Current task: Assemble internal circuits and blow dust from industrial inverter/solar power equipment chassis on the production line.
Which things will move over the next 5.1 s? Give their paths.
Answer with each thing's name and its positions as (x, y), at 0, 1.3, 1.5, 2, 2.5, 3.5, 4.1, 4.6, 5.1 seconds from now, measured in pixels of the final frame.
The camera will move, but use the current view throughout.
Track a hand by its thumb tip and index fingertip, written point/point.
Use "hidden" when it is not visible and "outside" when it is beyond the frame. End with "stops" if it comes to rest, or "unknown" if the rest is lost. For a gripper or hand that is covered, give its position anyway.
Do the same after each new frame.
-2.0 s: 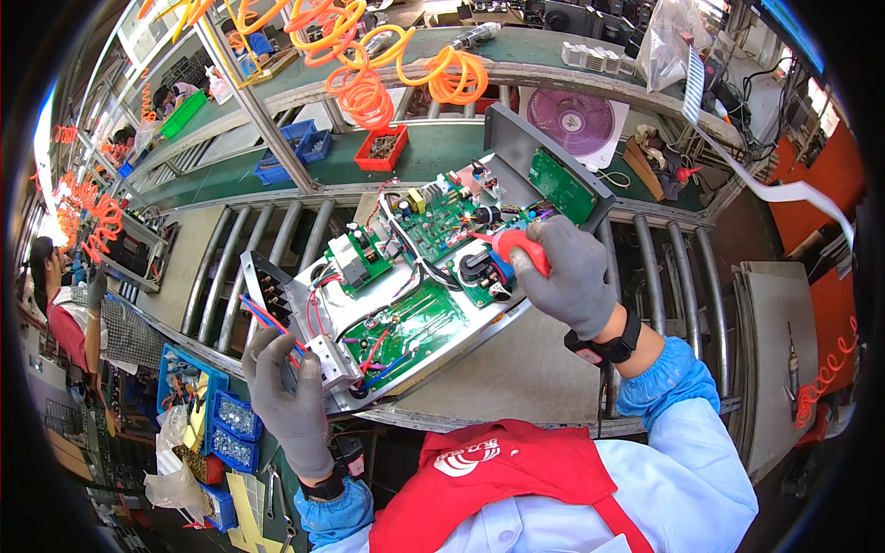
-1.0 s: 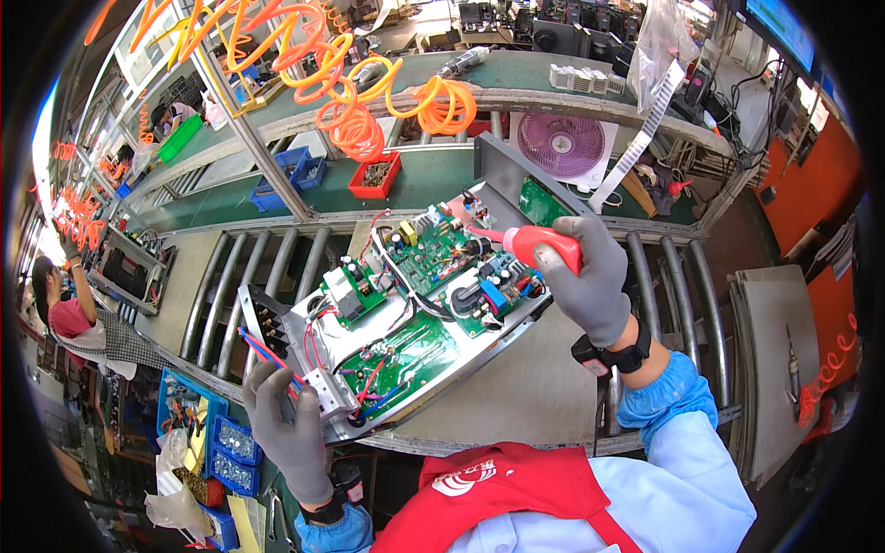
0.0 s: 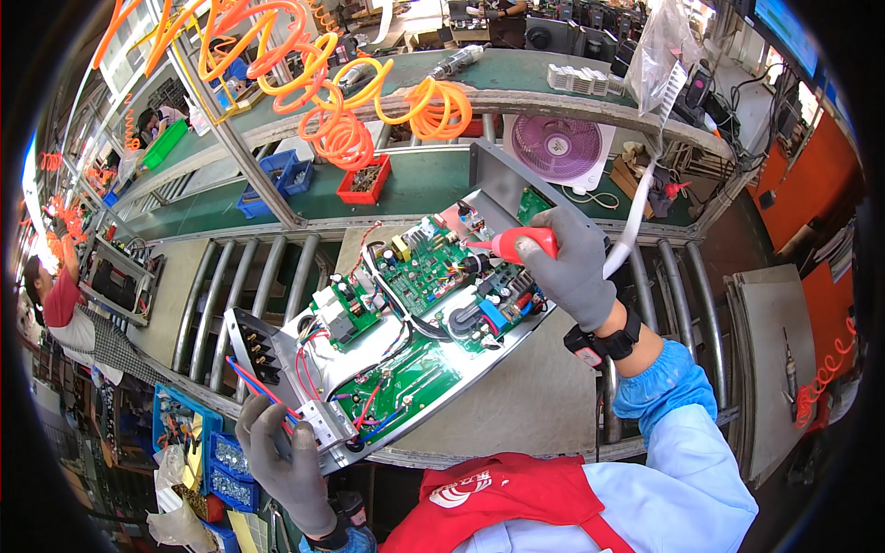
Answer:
red glue bottle: (524, 245) (529, 244) (529, 243) (544, 228) (464, 268) (428, 277) (425, 271) (426, 278) (422, 277)
open inverter chassis with circuit boards: (412, 307) (409, 309) (409, 308) (409, 309) (398, 335) (402, 322) stops
right hand: (527, 241)/(537, 227) (532, 248)/(540, 230) (533, 245)/(541, 227) (549, 232)/(563, 212) (470, 259)/(475, 244) (433, 271)/(440, 253) (429, 263)/(436, 249) (428, 275)/(435, 260) (426, 276)/(434, 257)

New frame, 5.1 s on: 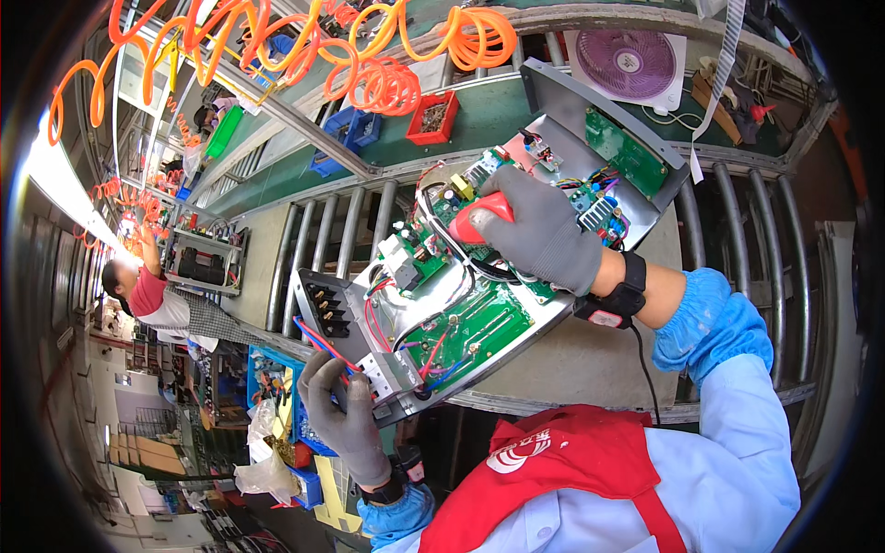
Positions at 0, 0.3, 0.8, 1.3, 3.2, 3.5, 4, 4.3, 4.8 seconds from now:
red glue bottle: (480, 218) (507, 203) (479, 185) (492, 164) (383, 236) (383, 233) (384, 225) (398, 224) (445, 197)
open inverter chassis with circuit boards: (467, 265) (465, 265) (455, 268) (451, 275) stops
left hand: (359, 383)/(343, 366) (362, 383)/(346, 366) (371, 381)/(351, 364) (375, 380)/(352, 366) (401, 400)/(379, 380) (401, 399)/(381, 378) (400, 395)/(377, 377) (397, 391)/(375, 377) (389, 392)/(364, 372)
right hand: (483, 217)/(491, 195) (512, 192)/(518, 175) (480, 173)/(491, 156) (487, 158)/(494, 133) (380, 233)/(375, 219) (382, 232)/(377, 216) (380, 225)/(379, 204) (394, 225)/(397, 200) (440, 184)/(457, 159)

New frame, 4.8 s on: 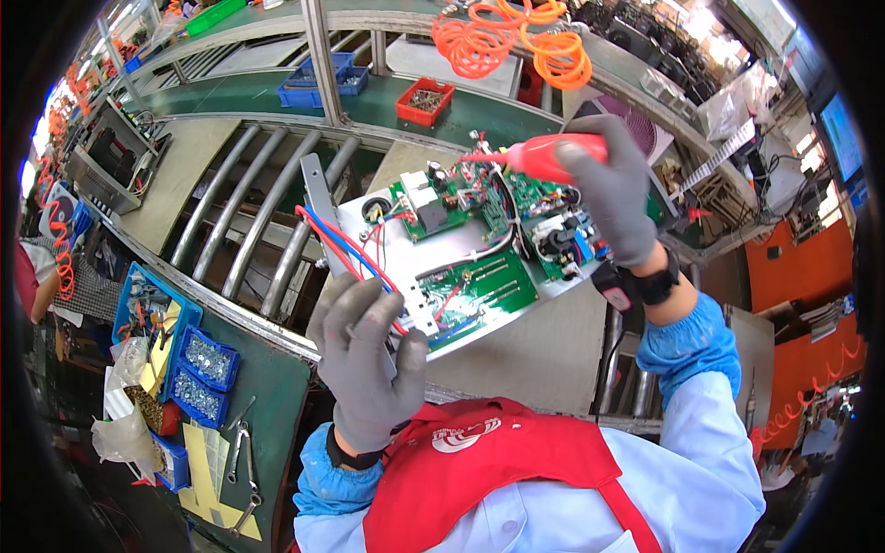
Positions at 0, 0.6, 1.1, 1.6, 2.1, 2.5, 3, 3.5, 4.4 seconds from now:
red glue bottle: (553, 156) (622, 264) (572, 396) (537, 438) (543, 398) (544, 390) (538, 377) (537, 372) (543, 357)
open inverter chassis with circuit boards: (481, 235) (502, 244) (466, 268) (447, 295) stops
left hand: (408, 337)/(394, 302) (382, 337)/(354, 292) (277, 277)/(242, 257) (538, 442)/(539, 444) (540, 393)/(542, 398) (540, 386)/(545, 389) (533, 370)/(538, 375) (531, 362)/(539, 363) (535, 341)/(535, 341)
right hand: (569, 144)/(575, 135) (635, 259)/(617, 266) (590, 381)/(560, 395) (553, 436)/(538, 444) (554, 392)/(548, 409) (556, 384)/(548, 400) (550, 370)/(540, 386) (550, 365)/(539, 378) (551, 346)/(538, 352)

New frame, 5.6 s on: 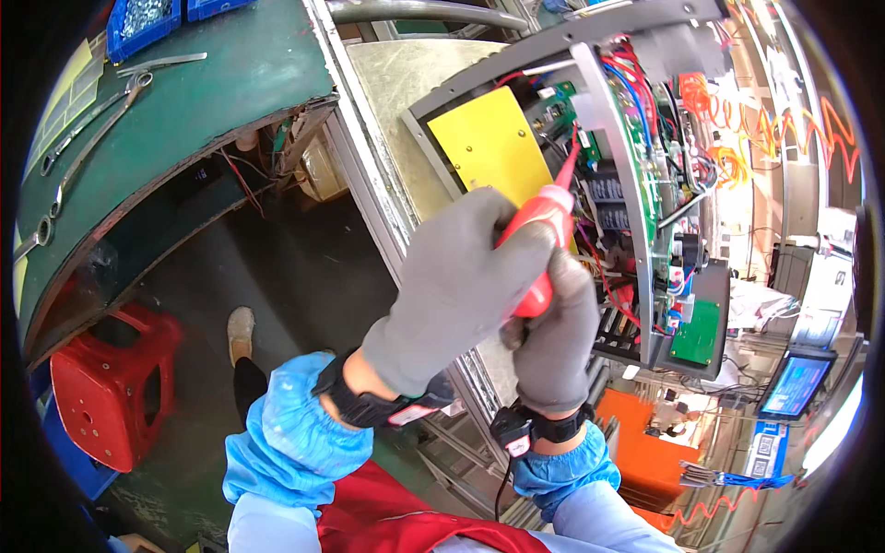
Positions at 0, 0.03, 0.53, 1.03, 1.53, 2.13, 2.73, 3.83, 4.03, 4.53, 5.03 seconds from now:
red glue bottle: (539, 242) (538, 231) (520, 155) (525, 147) (539, 148) (538, 148) (298, 135) hidden hidden hidden hidden
red wire: hidden hidden hidden hidden hidden hidden hidden outside outside (693, 4) (645, 16)
blue wire: hidden hidden hidden hidden hidden hidden hidden outside outside (703, 10) (714, 3)
left hand: (532, 243)/(505, 246) (536, 227)/(507, 235) (558, 165)/(528, 191) (560, 165)/(529, 190) (572, 164)/(537, 188) (574, 163)/(537, 186) (297, 142)/(282, 113) (683, 12)/outside outside (716, 1)/(691, 1) (724, 15)/(696, 7)
right hand: (558, 263)/(516, 277) (565, 248)/(521, 264) (582, 195)/(549, 197) (590, 190)/(554, 196) (608, 196)/(569, 200) (598, 198)/(562, 189) (432, 286)/(413, 268) (688, 18)/(677, 2) (689, 17)/outside (699, 18)/outside (670, 29)/(660, 20)

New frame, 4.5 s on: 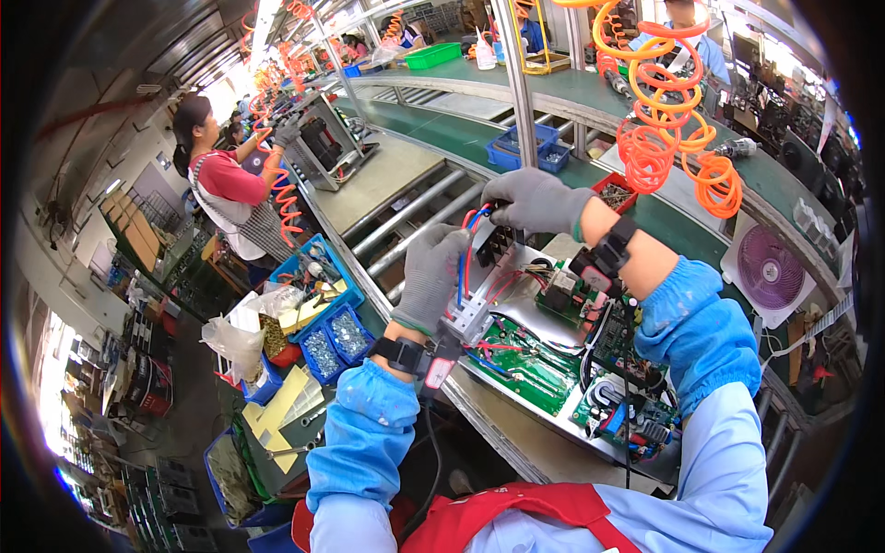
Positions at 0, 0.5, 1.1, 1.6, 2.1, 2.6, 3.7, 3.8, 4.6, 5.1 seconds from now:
red wire: (470, 246) (492, 257) (488, 256) (484, 255) (471, 240) (474, 241) (481, 258) stops
blue wire: (462, 263) (457, 250) (468, 253) (471, 260) (495, 252) (485, 240) stops
left hand: (462, 234)/(470, 242) (467, 245)/(473, 245) (471, 244)/(476, 247) (470, 243)/(480, 245) (482, 275)/(465, 267) (479, 274)/(471, 259) stops
right hand: (500, 219)/(491, 208) (519, 227)/(514, 223) (509, 228)/(513, 218) (505, 224)/(502, 213) (510, 241)/(504, 230) (517, 220)/(517, 207) (503, 251)/(501, 237) (505, 247)/(507, 231) (505, 243)/(508, 250) (506, 245)/(508, 252)

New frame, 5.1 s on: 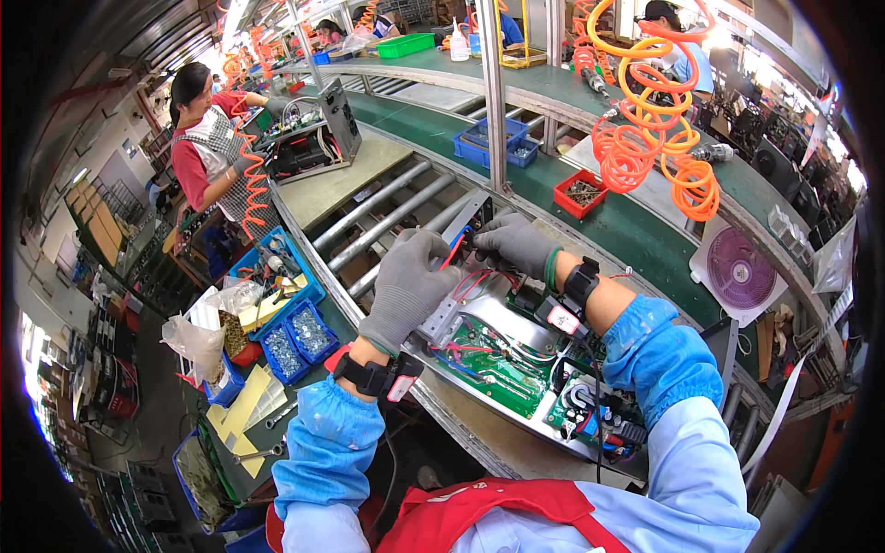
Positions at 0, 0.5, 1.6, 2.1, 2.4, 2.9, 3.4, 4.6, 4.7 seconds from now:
red wire: (454, 250) (453, 250) (435, 283) stops
blue wire: (458, 242) (459, 238) (440, 274) stops
left hand: (451, 272)/(439, 254) (455, 273)/(443, 254) (324, 338)/(323, 336) (320, 337)/(320, 335) (303, 330)/(304, 326) (316, 294)/(320, 293) (404, 253)/(415, 244) (389, 246)/(395, 241) (391, 246)/(399, 240)
right hand: (475, 241)/(477, 249) (472, 236)/(475, 245) (488, 226)/(486, 232) (503, 226)/(500, 233) (499, 229)/(494, 235) (490, 223)/(486, 234) (445, 252)/(443, 254) (481, 223)/(483, 233) (485, 227)/(489, 237)

